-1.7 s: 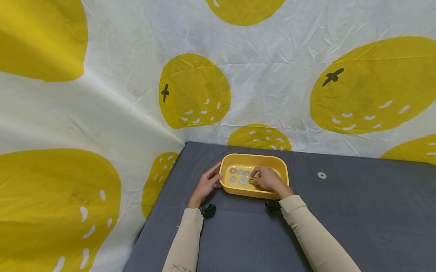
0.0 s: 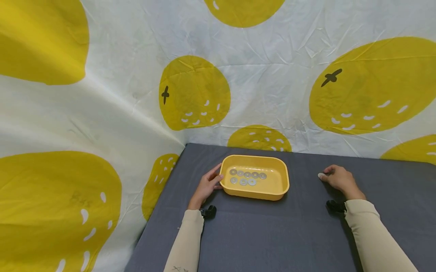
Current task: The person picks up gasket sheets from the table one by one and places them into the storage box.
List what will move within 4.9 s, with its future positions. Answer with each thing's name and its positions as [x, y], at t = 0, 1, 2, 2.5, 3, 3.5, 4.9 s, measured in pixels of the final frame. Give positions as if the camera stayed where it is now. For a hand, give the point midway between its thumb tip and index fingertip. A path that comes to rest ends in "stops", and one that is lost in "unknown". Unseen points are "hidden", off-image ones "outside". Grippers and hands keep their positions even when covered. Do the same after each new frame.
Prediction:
silver metal ring gasket: [322, 176] [322, 174] [308, 167] [292, 163] [277, 166] [263, 170] [259, 183]
right hand: [330, 175] [329, 175] [313, 166] [299, 163] [282, 166] [269, 171] [264, 182]

